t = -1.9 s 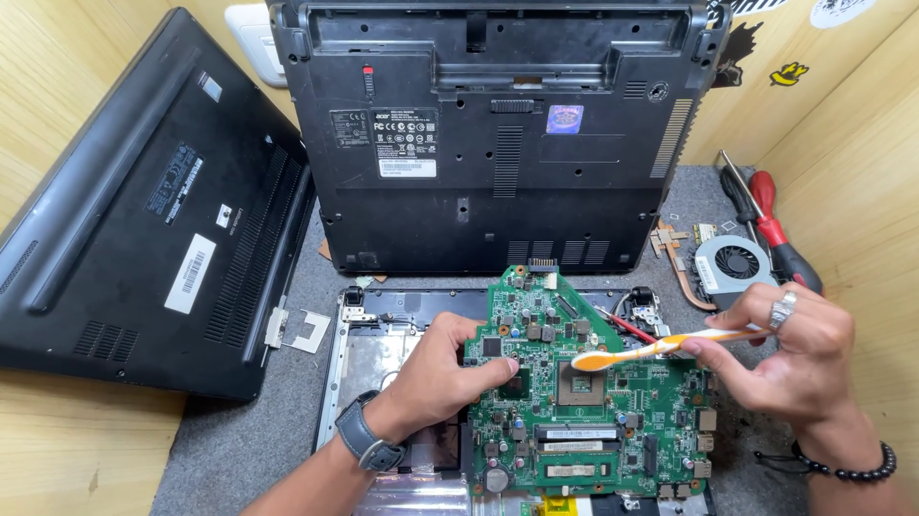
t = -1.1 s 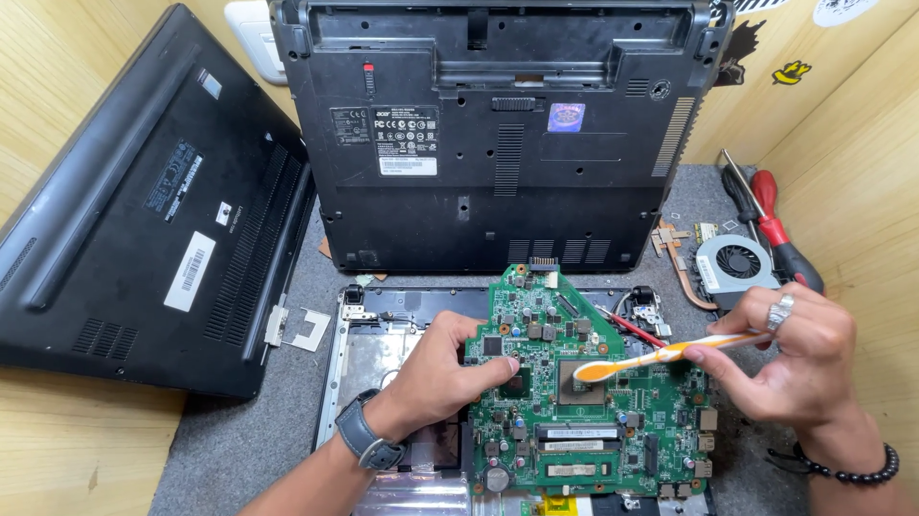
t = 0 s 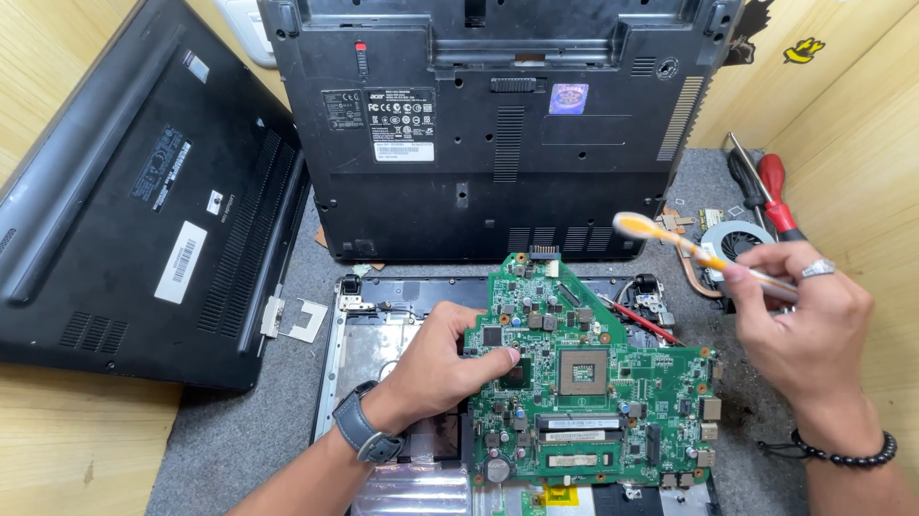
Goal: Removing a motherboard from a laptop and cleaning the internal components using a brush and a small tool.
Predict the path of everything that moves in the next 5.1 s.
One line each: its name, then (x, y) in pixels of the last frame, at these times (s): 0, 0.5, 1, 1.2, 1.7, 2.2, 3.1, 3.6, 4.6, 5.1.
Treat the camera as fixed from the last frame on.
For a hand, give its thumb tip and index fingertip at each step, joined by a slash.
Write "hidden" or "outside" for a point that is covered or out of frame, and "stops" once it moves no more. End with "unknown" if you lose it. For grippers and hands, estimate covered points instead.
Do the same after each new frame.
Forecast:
green laptop motherboard: (587, 388) (587, 384) (548, 358) stops
orange and white toothbrush: (707, 258) (667, 273) stops
left hand: (518, 351)/(491, 376) (518, 342)/(505, 364) (493, 321)/(461, 270) (518, 347)/(472, 261) (517, 432)/(468, 250) (505, 426)/(466, 250) stops
right hand: (732, 264)/(743, 267) (638, 376)/(652, 302) (574, 433)/(595, 315) (569, 433)/(591, 317) (583, 431)/(590, 315) (570, 429)/(585, 315) (540, 450)/(532, 372) (556, 425)/(545, 414) (542, 436)/(534, 401) (531, 437)/(538, 418)

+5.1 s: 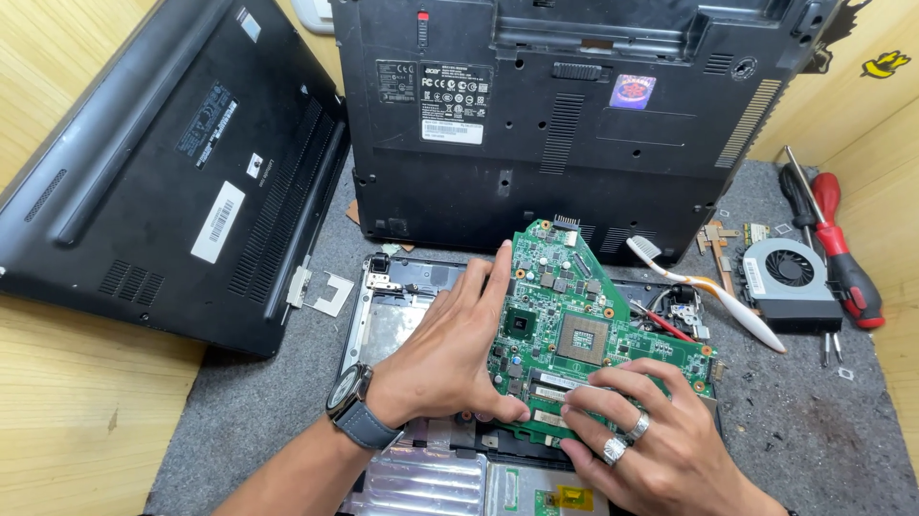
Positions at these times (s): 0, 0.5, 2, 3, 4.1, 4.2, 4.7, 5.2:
right hand: (556, 440)/(565, 420) (557, 455)/(561, 429) (575, 432)/(600, 443) (573, 448)/(574, 437) (558, 435)/(583, 438) (561, 439)/(581, 425) (568, 445)/(580, 425) (570, 447)/(572, 431)

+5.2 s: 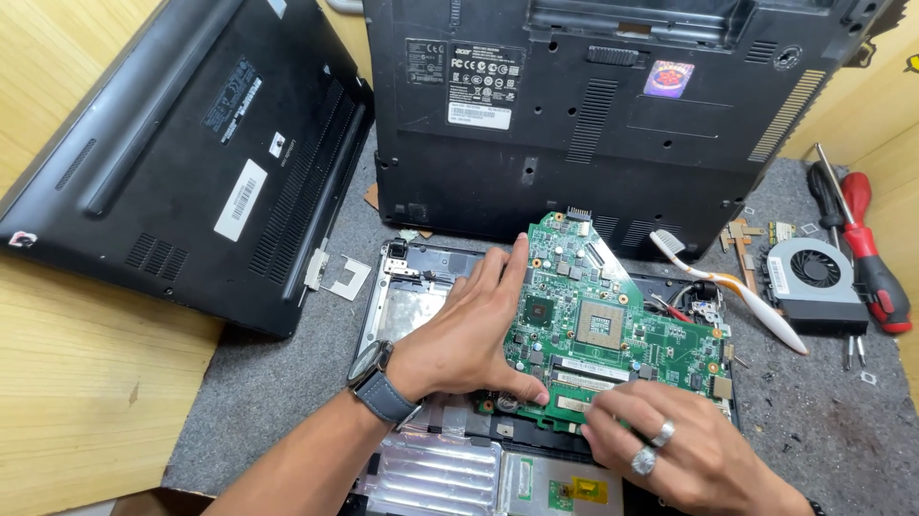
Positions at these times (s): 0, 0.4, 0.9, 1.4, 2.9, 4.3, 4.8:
orange and white toothbrush: (732, 284) (732, 284) (732, 284) (732, 284) (733, 286) (645, 375) (668, 378)
green RAM stick: (573, 406) (583, 408) (578, 411) (602, 439) (751, 335) stops
right hand: (588, 438)/(591, 422) (589, 433)/(602, 401) (572, 444)/(570, 430) (622, 448)/(615, 437) (776, 297)/(787, 265) (659, 383)/(641, 359) (687, 384)/(676, 374)

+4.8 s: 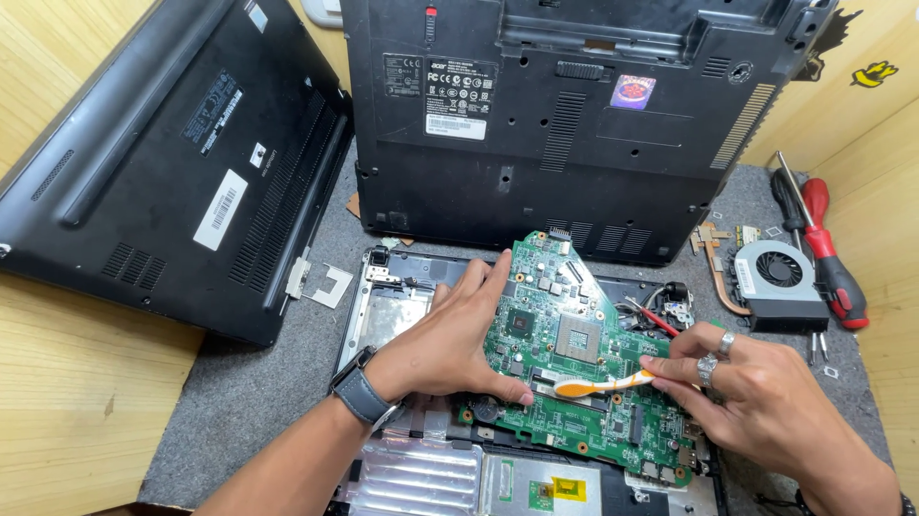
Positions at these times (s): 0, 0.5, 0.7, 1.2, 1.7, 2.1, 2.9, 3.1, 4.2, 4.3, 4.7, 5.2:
orange and white toothbrush: (643, 377) (684, 387) (694, 389) (615, 384) (629, 387) (653, 392) (629, 373) (629, 373) (651, 380) (641, 377) (627, 383) (631, 402)
right hand: (661, 382)/(651, 373) (700, 391)/(685, 383) (712, 393)/(695, 378) (627, 390)/(623, 376) (645, 393)/(631, 377) (674, 396)/(659, 387) (637, 381)/(637, 371) (640, 381)/(632, 366) (669, 385)/(658, 373) (651, 385)/(645, 371) (640, 392)/(637, 377) (653, 417)/(652, 412)

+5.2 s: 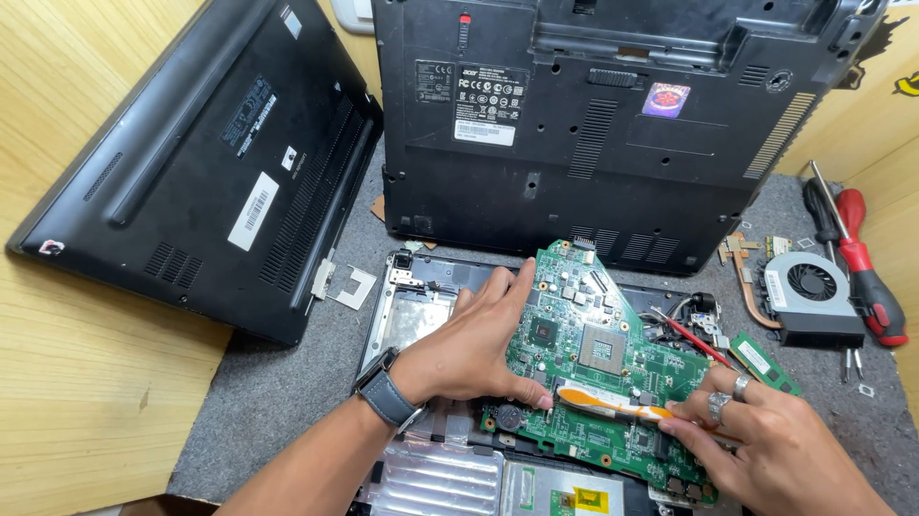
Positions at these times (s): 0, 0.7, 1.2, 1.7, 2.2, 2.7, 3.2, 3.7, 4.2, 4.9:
orange and white toothbrush: (653, 413) (717, 451) (675, 426) (665, 422) (708, 436) (662, 422) (716, 440) (661, 422) (723, 445) (663, 422)
right hand: (675, 429)/(674, 424) (740, 468)/(747, 460) (689, 439)/(699, 436) (683, 442)/(689, 427) (729, 453)/(734, 449) (680, 440)/(683, 432) (739, 460)/(740, 453) (680, 440)/(685, 432) (740, 462)/(749, 459) (683, 443)/(694, 431)

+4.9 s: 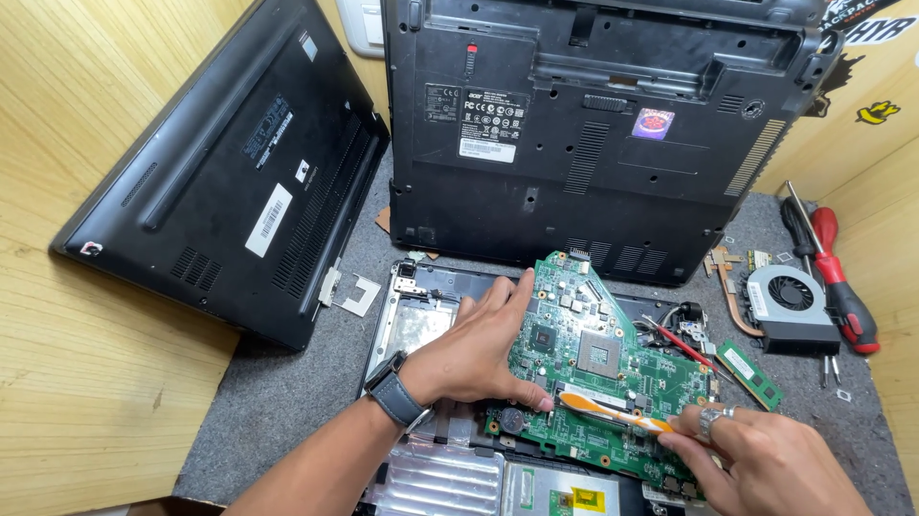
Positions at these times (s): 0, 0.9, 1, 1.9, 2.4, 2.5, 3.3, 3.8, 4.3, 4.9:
orange and white toothbrush: (655, 424) (651, 423) (650, 424) (663, 424) (710, 443) (716, 443) (804, 278) (718, 306) stops
small red screwdriver: (686, 347) (686, 347) (686, 347) (686, 347) (686, 347) (686, 347) (686, 347) (672, 343) (674, 350) (553, 426)
left hand: (558, 410)/(534, 267) (558, 410)/(534, 268) (557, 410)/(531, 266) (556, 409)/(531, 266) (555, 409)/(532, 267) (554, 405)/(532, 267) (543, 357)/(533, 267) (549, 335)/(526, 261) stops
right hand: (674, 444)/(684, 433) (665, 441)/(681, 436) (666, 441)/(675, 433) (675, 441)/(690, 440) (728, 466)/(728, 451) (730, 463)/(727, 442) (813, 299)/(825, 260) (683, 357)/(678, 337) (689, 357)/(685, 351) (550, 422)/(559, 421)

